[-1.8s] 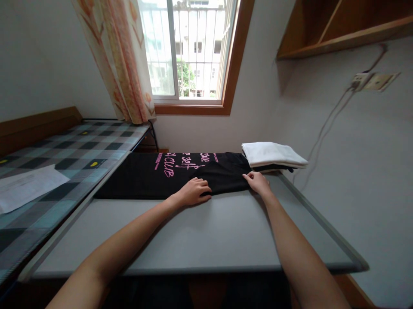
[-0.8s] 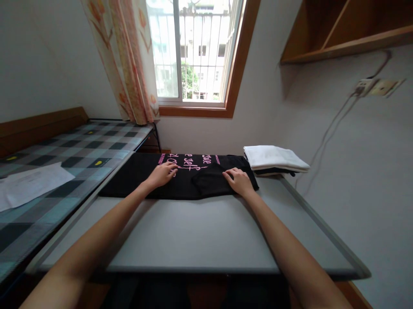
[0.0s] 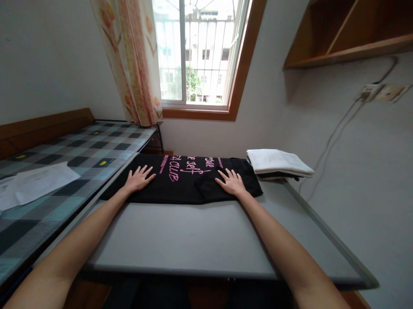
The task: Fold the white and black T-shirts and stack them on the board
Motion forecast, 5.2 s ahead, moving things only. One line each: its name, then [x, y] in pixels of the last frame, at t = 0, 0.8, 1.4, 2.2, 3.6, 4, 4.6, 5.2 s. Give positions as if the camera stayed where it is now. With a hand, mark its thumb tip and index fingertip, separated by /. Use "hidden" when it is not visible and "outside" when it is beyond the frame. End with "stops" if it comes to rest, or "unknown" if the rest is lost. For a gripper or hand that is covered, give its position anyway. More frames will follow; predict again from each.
black T-shirt with pink lettering: [187, 179] [183, 198] [183, 198] [183, 198] [183, 199] [182, 200] [182, 196] [185, 186]
left hand: [154, 176]/[151, 168] [140, 201]/[139, 188] [165, 173]/[163, 165] unknown

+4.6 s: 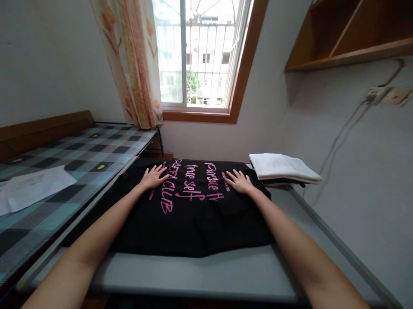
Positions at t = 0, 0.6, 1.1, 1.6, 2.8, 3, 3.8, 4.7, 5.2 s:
black T-shirt with pink lettering: [182, 203] [185, 192] [186, 188] [185, 187] [184, 185] [185, 186] [185, 186] [179, 186] [180, 192]
right hand: [225, 179]/[227, 172] [224, 170]/[226, 164] [223, 166]/[225, 161] [226, 166]/[229, 163] [243, 197]/[239, 197] [265, 209]/[253, 204] [265, 205]/[258, 203] [274, 211]/[267, 209] [275, 215]/[268, 215]

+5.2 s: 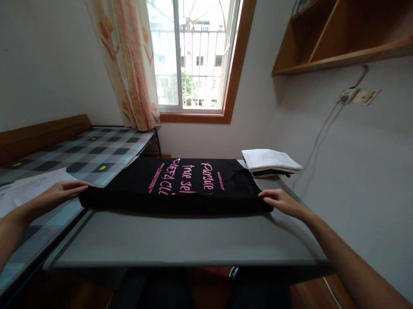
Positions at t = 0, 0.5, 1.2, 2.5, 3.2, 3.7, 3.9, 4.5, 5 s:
black T-shirt with pink lettering: [181, 185] [183, 181] [184, 180] [185, 180] [186, 179] [184, 181] [181, 185] [178, 191] [179, 194]
right hand: [263, 199]/[257, 200] [248, 184]/[246, 183] [250, 181]/[251, 180] [223, 187]/[222, 180] [222, 187]/[222, 180] [223, 190]/[223, 181] [222, 196]/[222, 186] [222, 180]/[224, 176] [224, 185]/[227, 176]

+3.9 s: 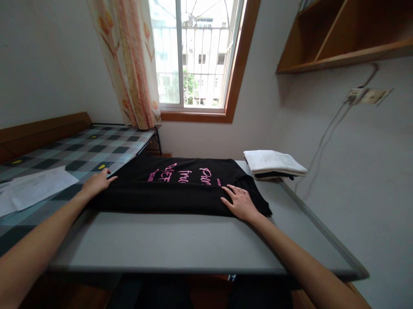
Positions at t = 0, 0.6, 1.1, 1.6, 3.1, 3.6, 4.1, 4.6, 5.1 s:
black T-shirt with pink lettering: [181, 185] [178, 192] [178, 195] [179, 205] [177, 210] [177, 209] [178, 207] [177, 206] [174, 206]
left hand: [117, 177]/[108, 175] [144, 174]/[143, 168] [166, 187]/[167, 176] [167, 193]/[169, 182] [185, 181]/[184, 172] [185, 181]/[184, 172] [185, 181]/[184, 172] [184, 180]/[183, 172] [194, 169]/[193, 168]
right hand: [222, 198]/[223, 188] [223, 182]/[225, 177] [225, 186]/[228, 177] [231, 196]/[232, 185] [225, 159]/[223, 158] [223, 157]/[228, 156] [225, 151]/[221, 149] [227, 174]/[231, 179] [232, 175]/[231, 170]

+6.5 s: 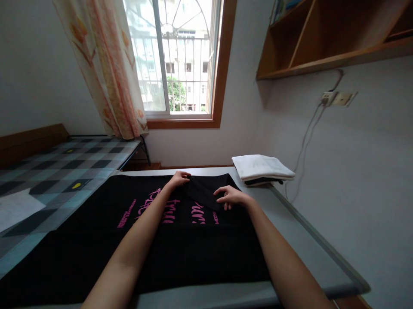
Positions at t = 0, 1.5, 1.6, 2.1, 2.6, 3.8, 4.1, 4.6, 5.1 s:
left hand: [190, 181]/[191, 176] [190, 181]/[192, 176] [190, 182]/[192, 178] [190, 181]/[192, 178] [189, 180]/[193, 176] [114, 182]/[117, 177] [103, 178]/[108, 174] [104, 183]/[108, 178] [99, 183]/[105, 180]
right hand: [215, 201]/[213, 196] [210, 203]/[214, 200] [211, 209]/[214, 204] [216, 209]/[214, 206] [215, 185]/[217, 177] [216, 186]/[218, 179] [216, 186]/[218, 179] [222, 177]/[218, 174] [226, 175]/[222, 174]

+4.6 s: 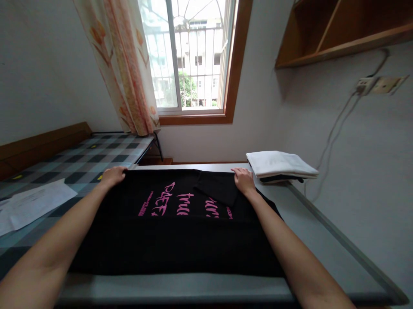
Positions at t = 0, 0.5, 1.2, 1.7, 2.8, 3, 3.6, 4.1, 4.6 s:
black T-shirt with pink lettering: [179, 217] [181, 217] [178, 226] [180, 225] [179, 194] stops
left hand: [124, 176]/[128, 171] [120, 176]/[125, 173] [107, 198]/[107, 202] [112, 197]/[109, 194] [114, 171]/[110, 173] [120, 174]/[114, 173] [112, 190]/[121, 185] [114, 186]/[116, 184] [107, 186]/[111, 184]
right hand: [236, 174]/[231, 170] [240, 172]/[235, 170] [255, 212]/[251, 209] [238, 217]/[238, 205] [222, 170]/[221, 168] [224, 173]/[222, 169] [244, 184]/[238, 182] [244, 180]/[239, 177] [250, 186]/[244, 183]

